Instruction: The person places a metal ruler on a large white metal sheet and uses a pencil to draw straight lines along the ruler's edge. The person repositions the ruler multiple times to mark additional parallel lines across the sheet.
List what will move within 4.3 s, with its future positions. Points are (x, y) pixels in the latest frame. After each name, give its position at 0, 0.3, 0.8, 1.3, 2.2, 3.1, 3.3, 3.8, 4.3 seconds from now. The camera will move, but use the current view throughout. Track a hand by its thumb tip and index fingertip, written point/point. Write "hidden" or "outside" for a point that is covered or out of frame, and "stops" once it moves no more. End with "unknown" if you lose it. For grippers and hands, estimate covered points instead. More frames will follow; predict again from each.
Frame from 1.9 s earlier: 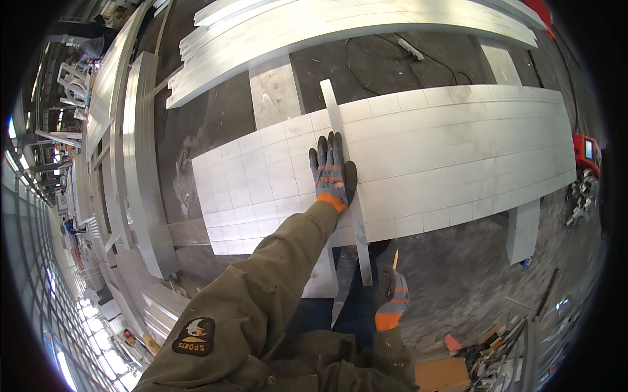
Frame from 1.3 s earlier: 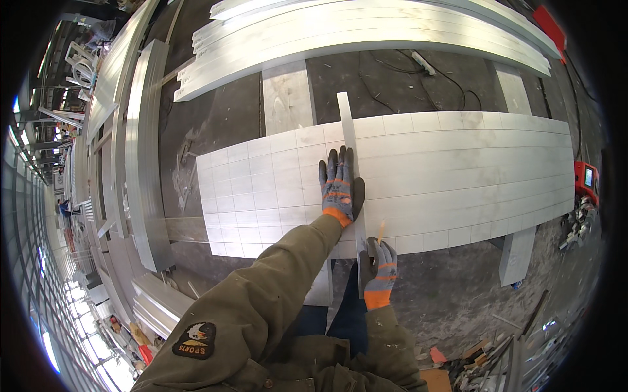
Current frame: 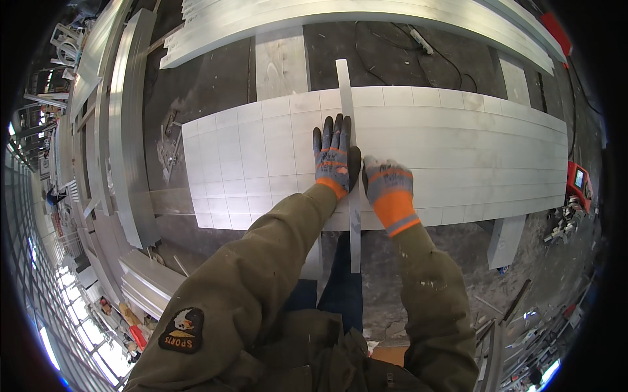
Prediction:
long metal ruler bar: (353, 165) (352, 163) (348, 161) (372, 162) (360, 160) stops
yellow pencil: (364, 161) (365, 237) hidden hidden hidden (357, 245) stops
left hand: (353, 149)/(345, 119) (352, 147)/(344, 117) (347, 141)/(336, 113) (373, 143)/(363, 113) (361, 147)/(352, 119) stops
right hand: (372, 171)/(371, 167) (372, 255)/(370, 241) (348, 256)/(349, 251) (370, 255)/(367, 252) (359, 257)/(358, 257) stops

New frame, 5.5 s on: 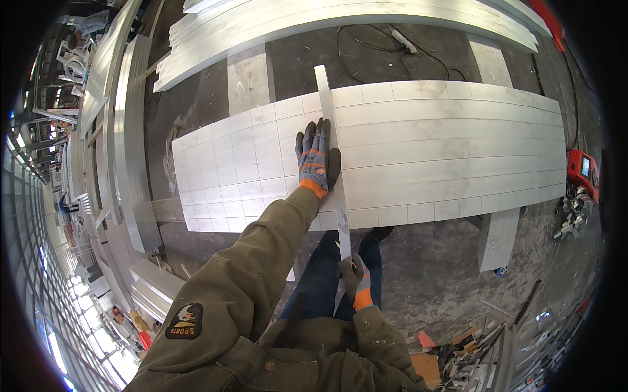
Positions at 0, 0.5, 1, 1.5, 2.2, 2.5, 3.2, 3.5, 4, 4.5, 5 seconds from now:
long metal ruler bar: (337, 161) (336, 162) (336, 161) (337, 166) (339, 167) (340, 167) (341, 167) (340, 167) (345, 164) (353, 161) (352, 162)
yellow pencil: (339, 248) (338, 248) (338, 247) (341, 201) (342, 115) (343, 116) (353, 199) (363, 235) hidden hidden hidden
right hand: (342, 260)/(340, 262) (341, 260)/(342, 262) (340, 260)/(340, 263) (353, 263)/(353, 255) (352, 126)/(349, 114) (352, 138)/(348, 115) (361, 221)/(357, 200) (365, 260)/(366, 243) (353, 256)/(355, 246) (361, 253)/(361, 247) (360, 255)/(362, 246)

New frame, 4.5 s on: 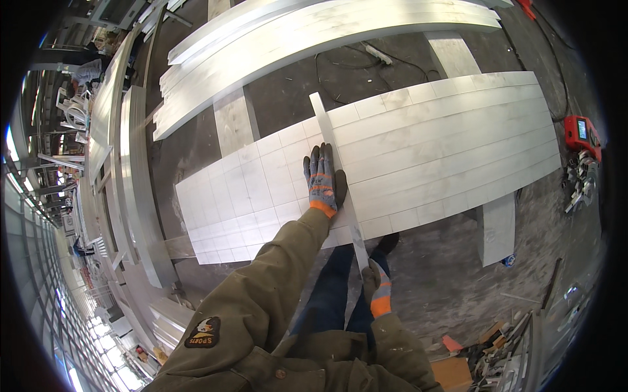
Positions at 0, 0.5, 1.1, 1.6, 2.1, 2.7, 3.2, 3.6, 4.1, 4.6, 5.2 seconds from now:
long metal ruler bar: (342, 181) (342, 182) (343, 182) (341, 182) (341, 181) (346, 188) (346, 186) (347, 187) (345, 187) (360, 176) (357, 175)
yellow pencil: hidden hidden hidden hidden hidden (362, 167) (342, 142) (359, 200) (384, 257) hidden hidden
left hand: (341, 172)/(326, 145) (339, 171)/(326, 145) (339, 171)/(326, 144) (338, 172)/(325, 145) (338, 173)/(324, 147) (342, 177)/(327, 151) (345, 178)/(331, 151) (344, 177)/(330, 150) (340, 174)/(326, 149) (357, 167)/(343, 140) (356, 169)/(342, 140)
right hand: (364, 267)/(366, 261) (364, 269)/(366, 260) (366, 268)/(368, 260) (366, 270)/(367, 261) (365, 270)/(367, 261) (368, 179)/(366, 166) (351, 162)/(346, 144) (373, 220)/(363, 201) (376, 273)/(380, 262) (379, 267)/(375, 261) (379, 268)/(375, 262)

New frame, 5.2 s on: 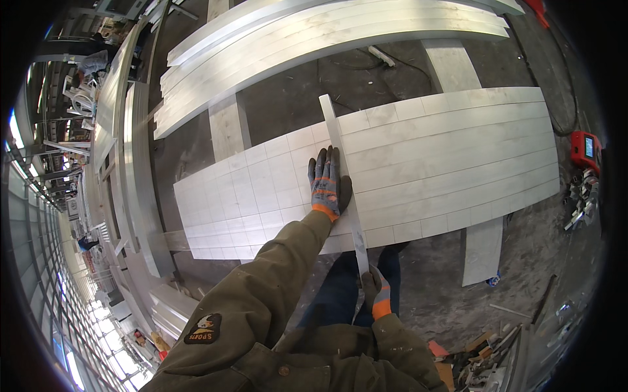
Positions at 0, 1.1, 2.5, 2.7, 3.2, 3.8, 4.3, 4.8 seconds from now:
yellow pencil: hidden hidden hidden hidden hidden (397, 253) (352, 146) (356, 157)
right hand: (365, 274)/(362, 267) (366, 274)/(362, 269) (366, 274)/(362, 270) (366, 273)/(362, 271) (366, 274)/(363, 270) (397, 263)/(396, 254) (365, 168)/(358, 146) (365, 181)/(359, 160)

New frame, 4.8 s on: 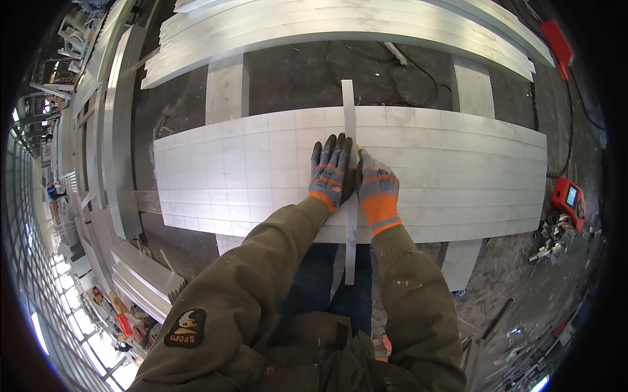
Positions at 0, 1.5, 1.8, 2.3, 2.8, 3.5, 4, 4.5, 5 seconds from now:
long metal ruler bar: (352, 180) (365, 177) (365, 177) (364, 175) (365, 176) (359, 174) (365, 176) stops
left hand: (354, 171)/(346, 138) (366, 161)/(362, 129) stops
right hand: (364, 174)/(363, 152) (367, 259)/(363, 254) stops

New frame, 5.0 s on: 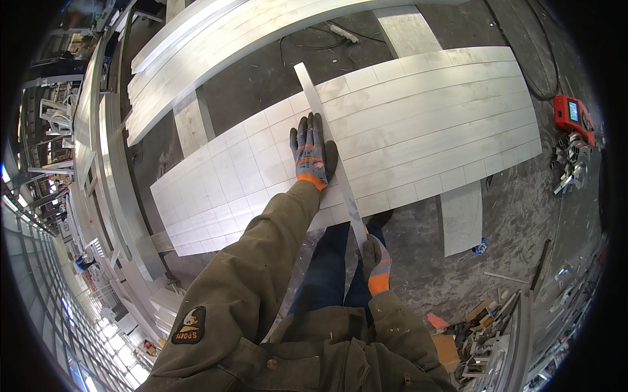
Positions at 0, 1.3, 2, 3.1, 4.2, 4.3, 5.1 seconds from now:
yellow pencil: hidden (386, 232) (373, 236) (371, 236) (333, 116) (331, 112) (389, 244)
right hand: (366, 241)/(363, 236) (371, 250)/(381, 239) (365, 258)/(369, 240) (356, 253)/(366, 241) (344, 134)/(340, 115) (343, 132)/(338, 112) (401, 263)/(395, 247)

